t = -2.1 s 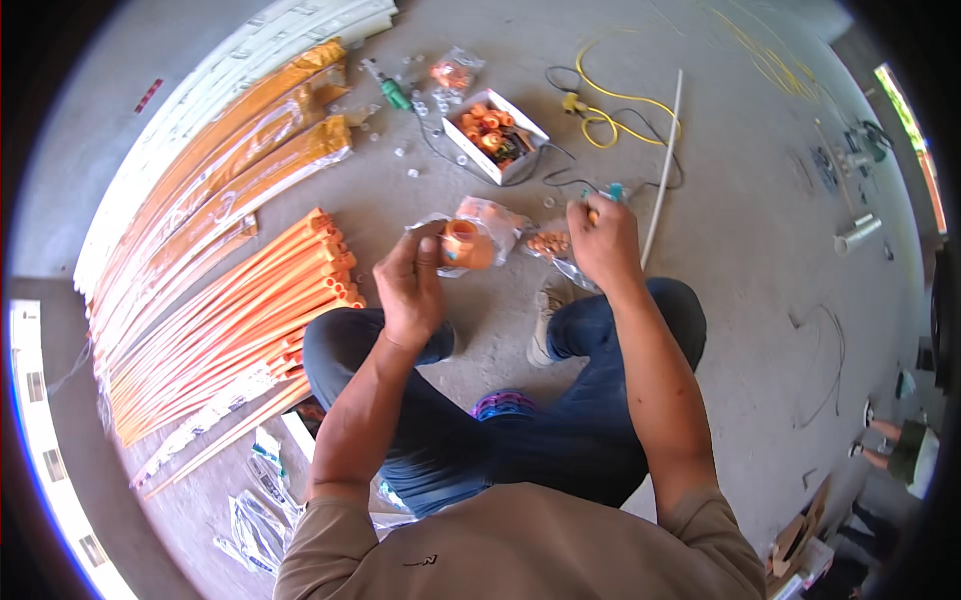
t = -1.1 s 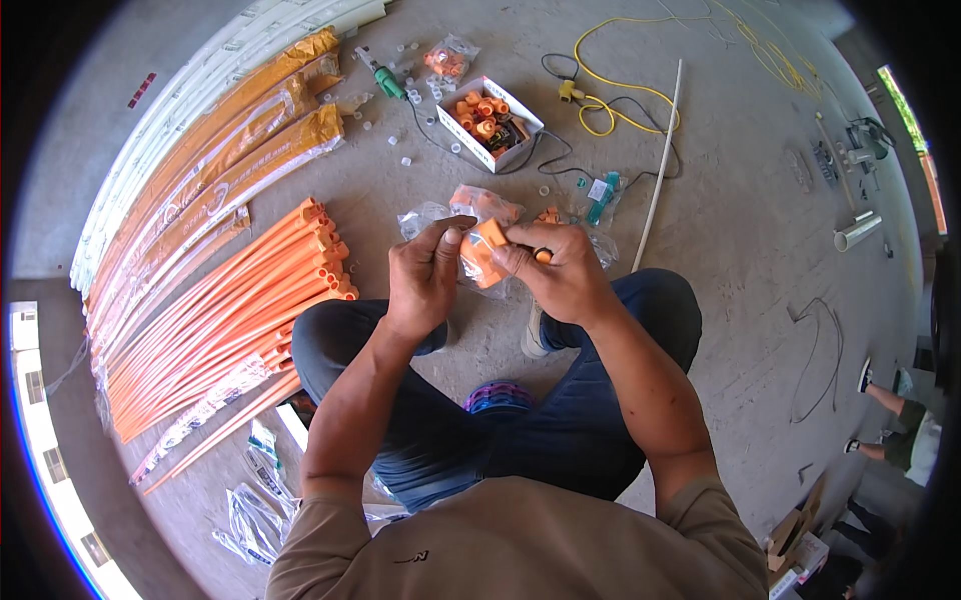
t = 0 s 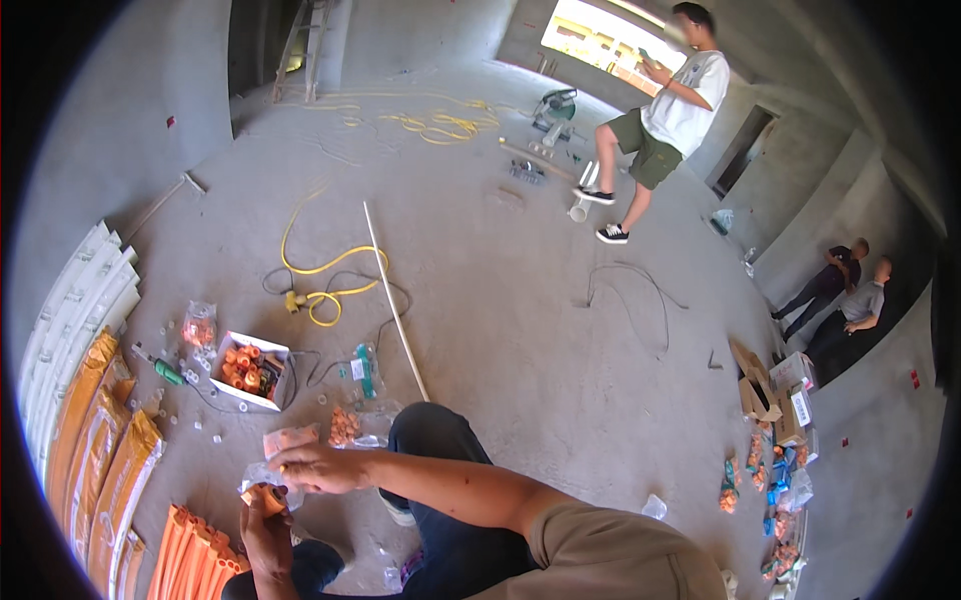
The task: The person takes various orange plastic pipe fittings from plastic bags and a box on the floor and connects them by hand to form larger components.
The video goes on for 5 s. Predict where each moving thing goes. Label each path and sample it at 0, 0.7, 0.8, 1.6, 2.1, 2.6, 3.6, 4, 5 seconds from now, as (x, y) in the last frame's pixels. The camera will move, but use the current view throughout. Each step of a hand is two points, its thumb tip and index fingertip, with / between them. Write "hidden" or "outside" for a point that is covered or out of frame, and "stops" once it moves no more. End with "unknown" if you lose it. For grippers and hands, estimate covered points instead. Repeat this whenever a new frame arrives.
small orange threaded plug: (295, 469) (280, 497) (282, 485) (286, 487) (291, 490) (282, 484) (284, 488) (283, 480) (299, 485)
small clear plastic wrapper: (261, 478) (388, 566) stops
left hand: (251, 487)/(263, 480) (252, 501)/(266, 485) (252, 489)/(266, 475) (253, 487)/(275, 477) (271, 492)/(273, 474) (261, 487)/(263, 470) (258, 489)/(265, 473) (255, 483)/(272, 469) (263, 488)/(278, 478)
right hand: (291, 480)/(283, 478) (281, 501)/(271, 489) (285, 494)/(270, 486) (292, 494)/(283, 476) (287, 482)/(299, 471) (288, 479)/(282, 458) (286, 488)/(284, 478) (286, 485)/(280, 469) (296, 491)/(294, 473)

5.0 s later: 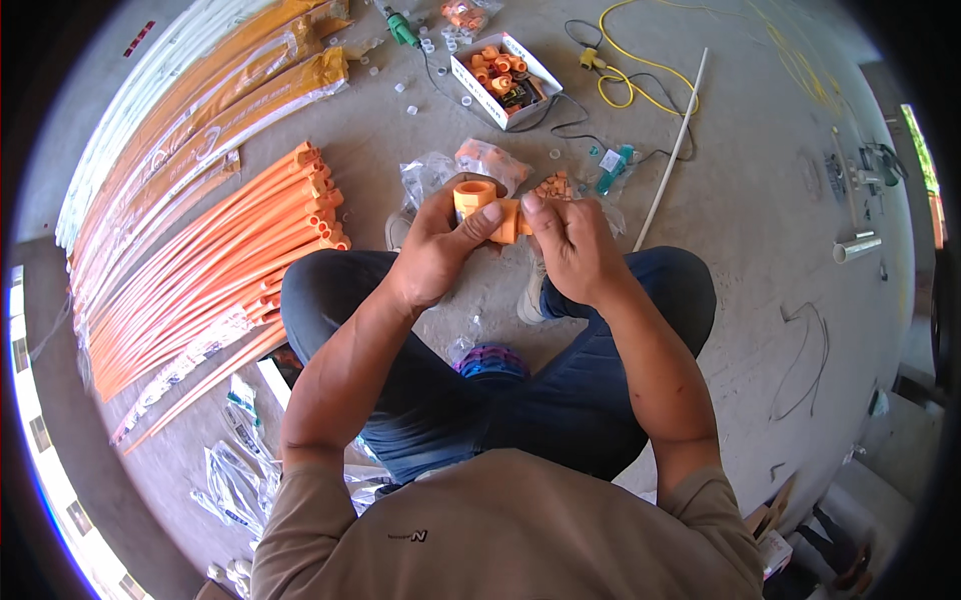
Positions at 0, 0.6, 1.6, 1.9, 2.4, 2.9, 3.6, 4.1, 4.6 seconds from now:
orange elbow pipe fitting: (485, 210) (469, 219) (397, 199) (433, 188) (515, 170) (545, 117) (521, 104) stops
small orange threaded plug: (524, 220) (504, 226) hidden hidden hidden (561, 119) hidden hidden hidden
large clear plastic bag: (426, 177) (426, 177) (426, 177) (426, 177) (426, 177) (426, 177) (438, 206) (371, 152) (302, 244)
orange elbow pipe fitting: hidden hidden hidden hidden hidden (455, 192) (411, 184) (368, 178) (187, 436)
small orange threaded plug: hidden hidden hidden hidden hidden hidden (525, 184) (523, 164) hidden
left hand: (491, 192)/(506, 193) (464, 192)/(491, 201) (410, 189)/(379, 167) (384, 182)/(359, 161) (516, 182)/(499, 116) (404, 218)/(407, 216) (459, 218)/(450, 207) (357, 202)/(369, 176) (190, 431)/(196, 400)
right hand: (516, 224)/(527, 204) (505, 225)/(519, 217) (447, 197)/(446, 226) (434, 189)/(431, 197) (555, 170)/(531, 170) (554, 106)/(566, 124) (524, 173)/(530, 182) (512, 178)/(514, 138) (329, 240)/(338, 232)

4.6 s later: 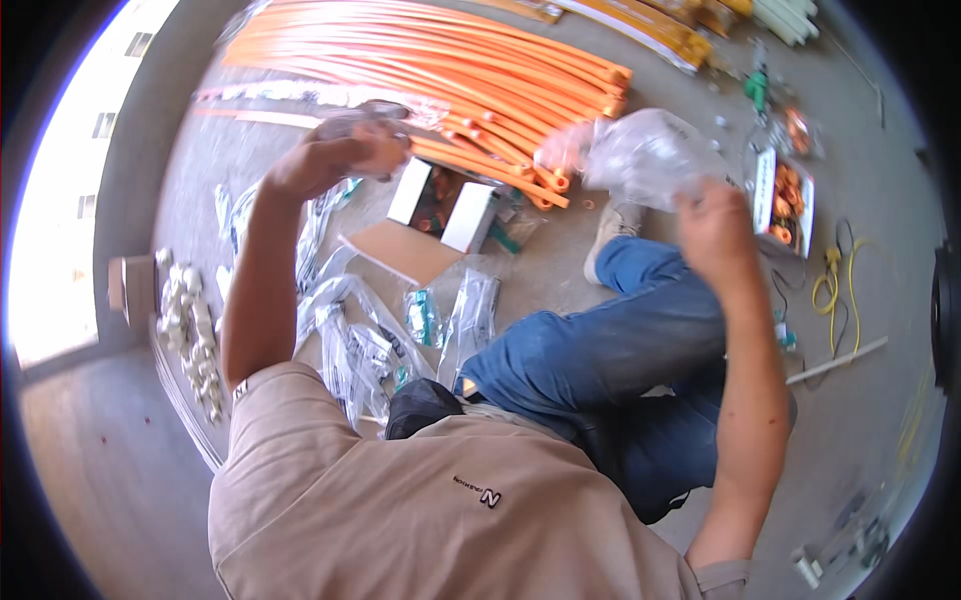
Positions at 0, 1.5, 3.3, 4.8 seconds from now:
orange elbow pipe fitting: (375, 145) (712, 354) (724, 351) (687, 381)
small clear plastic wrapper: (360, 126) (724, 349) (706, 332) (689, 381)
left hand: (361, 144)/(395, 127) (726, 333)/(732, 317) (693, 280)/(701, 283) (724, 354)/(710, 333)
right hand: (682, 189)/(685, 190) (742, 408)/(741, 415) (765, 378)/(755, 390) (678, 393)/(708, 349)

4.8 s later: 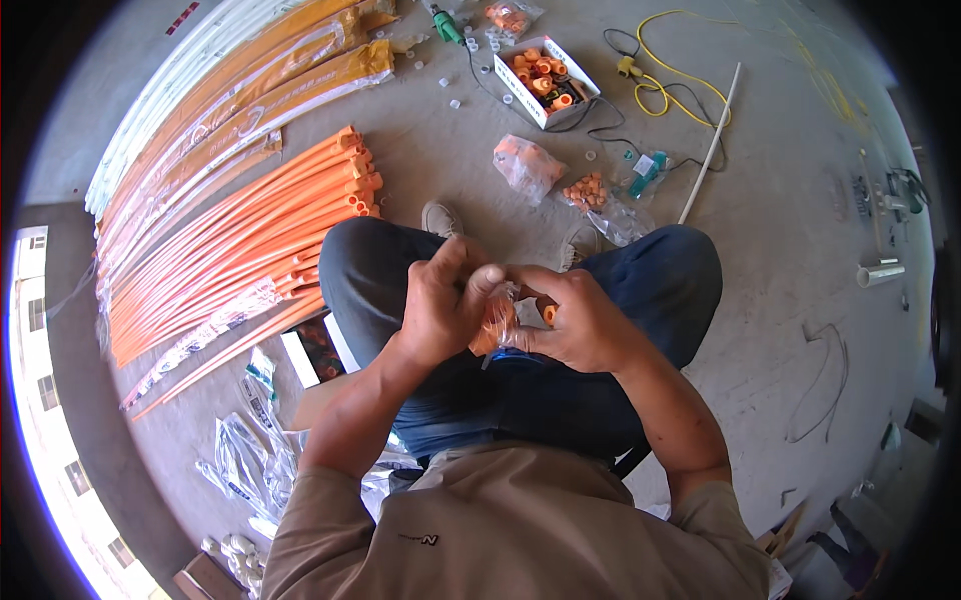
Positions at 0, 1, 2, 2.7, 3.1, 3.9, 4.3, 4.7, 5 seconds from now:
orange elbow pipe fitting: (494, 321) (506, 299) (521, 315) (511, 324) (514, 331) (510, 322) stops
small orange threaded plug: (550, 313) (556, 319) (590, 298) (553, 317) (553, 326) (548, 317) (545, 319) stops
left hand: (508, 266)/(487, 265) (367, 373)/(339, 338) (543, 334)/(532, 293) (531, 328)/(541, 300) (531, 329)/(544, 314) (532, 329)/(541, 301) (528, 330)/(538, 302) (527, 330)/(534, 301) (521, 326)/(533, 308)
right hand: (506, 334)/(498, 277) (535, 289)/(507, 268) (590, 295)/(583, 279) (561, 332)/(556, 296) (558, 338)/(559, 310) (552, 318)/(568, 319) (549, 315)/(569, 320) (544, 335)/(560, 311) (542, 329)/(560, 305)

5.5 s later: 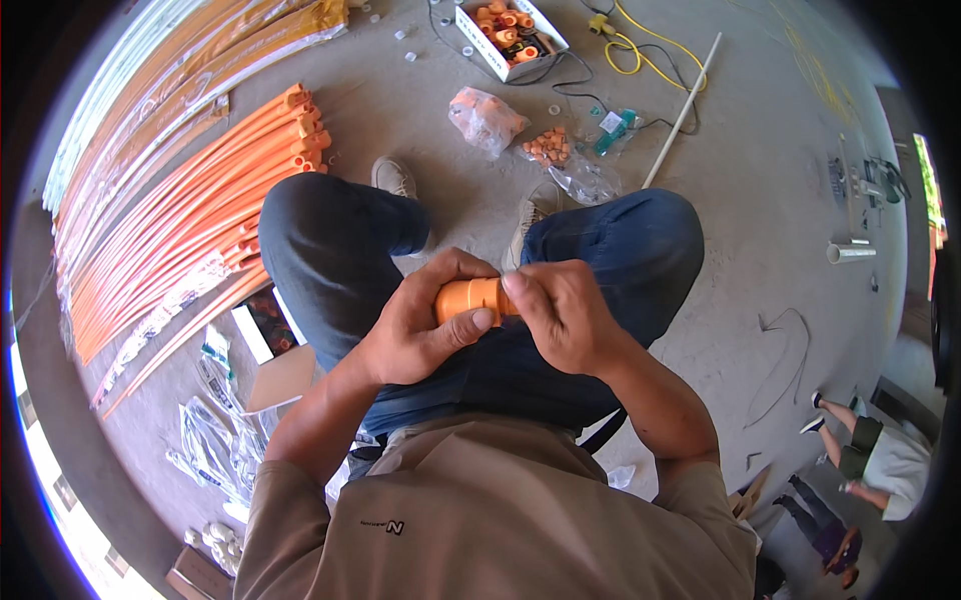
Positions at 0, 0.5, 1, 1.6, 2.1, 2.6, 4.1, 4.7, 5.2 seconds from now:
orange elbow pipe fitting: (468, 303) (472, 304) (476, 297) (463, 301) (468, 343) (476, 326) (560, 99) (509, 44) (509, 44)
small orange threaded plug: (509, 297) (515, 300) (518, 288) (500, 286) (506, 321) hidden (590, 98) hidden hidden
left hand: (492, 312)/(498, 281) (492, 300)/(501, 282) (508, 309)/(492, 267) (459, 264)/(491, 276) (470, 299)/(501, 337) (500, 336)/(485, 289) (479, 151)/(453, 100) (487, 209)/(492, 170) (469, 138)/(452, 152)
right hand: (502, 296)/(518, 296) (512, 281)/(529, 290) (527, 251)/(531, 301) (504, 288)/(520, 284) (493, 329)/(528, 314) (504, 302)/(516, 316) (586, 81)/(596, 109) (550, 59)/(550, 67) (500, 143)/(511, 136)

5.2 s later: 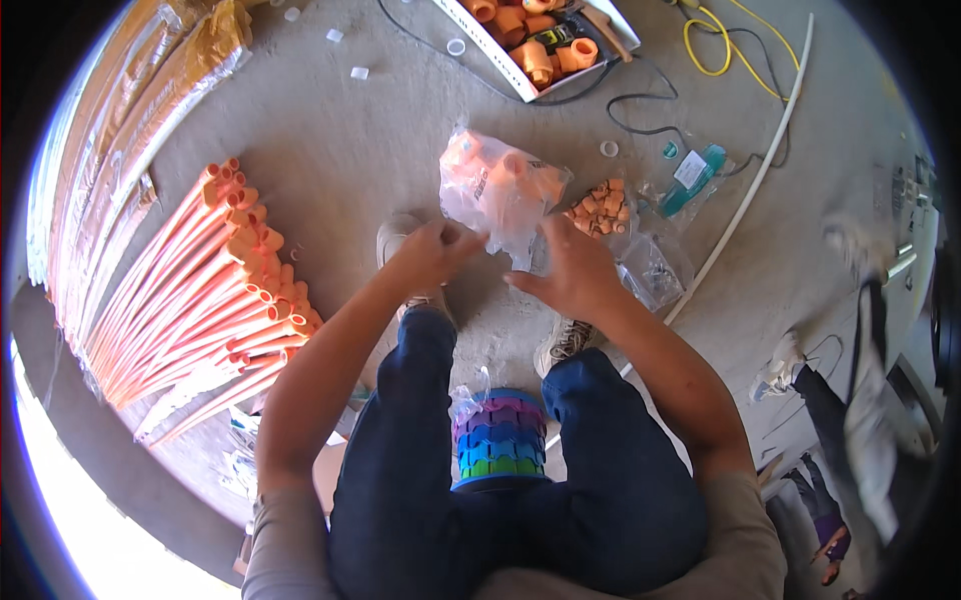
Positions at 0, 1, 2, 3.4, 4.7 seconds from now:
plastic bag of orange fittings: (499, 189) (453, 218) (440, 206) stops
orange fitting in clear wrapper: hidden hidden (436, 249) (482, 287) (491, 308)
left hand: (481, 236)/(458, 244) (444, 244)/(444, 239) (415, 258)/(419, 214) (464, 257)/(464, 256) (477, 276)/(479, 278)
right hand: (531, 247)/(547, 231) (482, 255)/(483, 252) (479, 301)/(474, 245) (491, 267)/(498, 262) (493, 247)/(501, 260)

